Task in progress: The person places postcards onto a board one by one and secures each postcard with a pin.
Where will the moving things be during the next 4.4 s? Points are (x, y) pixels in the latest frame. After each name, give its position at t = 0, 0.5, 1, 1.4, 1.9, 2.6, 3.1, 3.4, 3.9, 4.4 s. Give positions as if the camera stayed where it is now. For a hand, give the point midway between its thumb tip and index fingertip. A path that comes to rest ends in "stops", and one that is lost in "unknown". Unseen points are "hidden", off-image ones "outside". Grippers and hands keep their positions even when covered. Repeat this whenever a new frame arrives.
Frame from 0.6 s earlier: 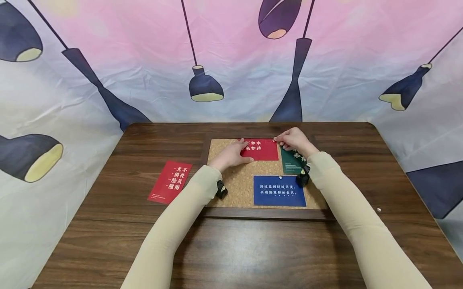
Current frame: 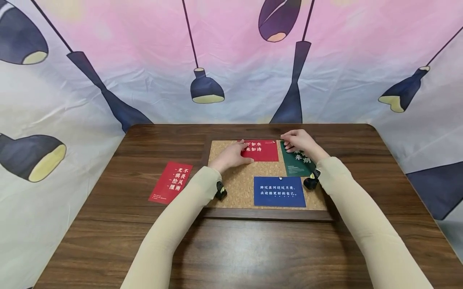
red postcard with vertical text: (171, 184) (171, 184) (171, 184) (171, 184) (171, 184) (170, 189) (170, 189) (171, 187) (171, 183) (166, 171)
left hand: (245, 152) (240, 153) (219, 152) (196, 150) (172, 154) (167, 168) (165, 170) (164, 170) (163, 165) (153, 150)
right hand: (276, 137) (285, 137) (302, 149) (307, 173) unknown

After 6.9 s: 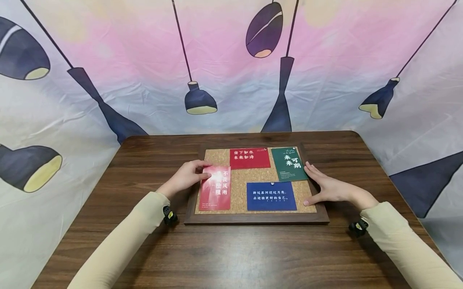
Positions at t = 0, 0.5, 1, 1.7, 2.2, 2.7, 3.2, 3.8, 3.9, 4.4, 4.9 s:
left hand: (205, 170) (207, 173) (207, 174) (207, 175) (207, 177) (207, 178) (207, 183) stops

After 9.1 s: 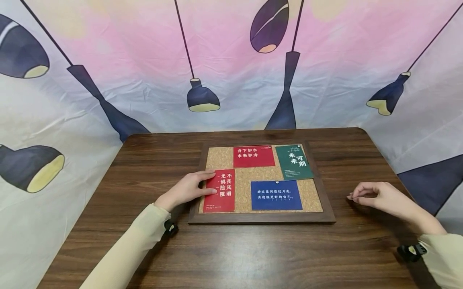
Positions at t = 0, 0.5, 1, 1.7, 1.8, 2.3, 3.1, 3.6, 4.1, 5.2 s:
small white push pin: (349, 197) (339, 194) (328, 186) (310, 177) (307, 174) (287, 165) (259, 165) (244, 165) (233, 168) (233, 170)
right hand: (350, 200) (342, 196) (325, 186) (307, 176) (303, 174) (284, 166) (255, 165) (240, 165) (227, 167) (227, 170)

